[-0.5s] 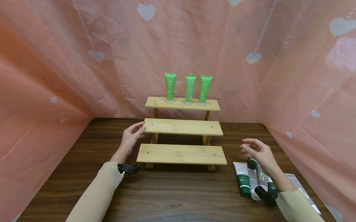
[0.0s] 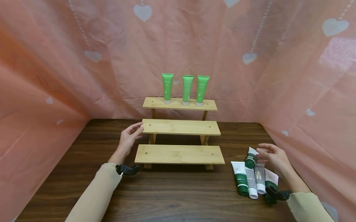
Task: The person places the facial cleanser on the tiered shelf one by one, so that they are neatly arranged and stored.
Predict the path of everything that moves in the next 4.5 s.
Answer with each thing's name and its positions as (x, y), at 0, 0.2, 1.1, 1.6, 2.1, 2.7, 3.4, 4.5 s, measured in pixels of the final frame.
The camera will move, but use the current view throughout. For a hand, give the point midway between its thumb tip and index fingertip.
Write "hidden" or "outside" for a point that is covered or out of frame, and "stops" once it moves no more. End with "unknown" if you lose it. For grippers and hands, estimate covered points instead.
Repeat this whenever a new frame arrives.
white and dark green cleanser tube: (251, 158) (251, 158) (251, 158) (250, 155) (249, 154) (248, 153) stops
right hand: (260, 147) (263, 150) (259, 154) (257, 154) (255, 152) (252, 153) (249, 151) (252, 148)

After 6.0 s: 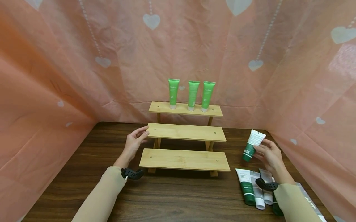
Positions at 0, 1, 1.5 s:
white and dark green cleanser tube: (253, 145) (241, 136) hidden
right hand: (261, 143) (251, 133) unknown

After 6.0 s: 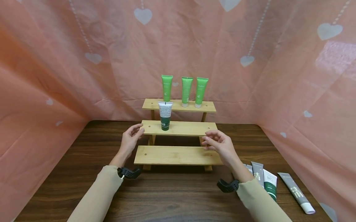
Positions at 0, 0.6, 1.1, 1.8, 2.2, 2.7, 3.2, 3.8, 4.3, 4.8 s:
white and dark green cleanser tube: (270, 184) (270, 184) (270, 184) (270, 184) (270, 184) (270, 184) (271, 189) (272, 191) (273, 192) (273, 188)
right hand: (209, 136) (228, 147) (251, 158) (276, 174) (279, 183) (277, 186) (276, 185) (273, 184) (274, 183) (276, 178)

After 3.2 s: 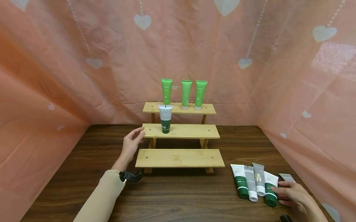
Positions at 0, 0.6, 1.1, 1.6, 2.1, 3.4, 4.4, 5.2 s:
white and dark green cleanser tube: (271, 189) (272, 190) (273, 191) (273, 188) (264, 175) (232, 155) (209, 135) (192, 121)
right hand: (278, 186) (274, 185) (275, 184) (277, 179) (270, 168) (239, 150) (217, 131) (200, 116)

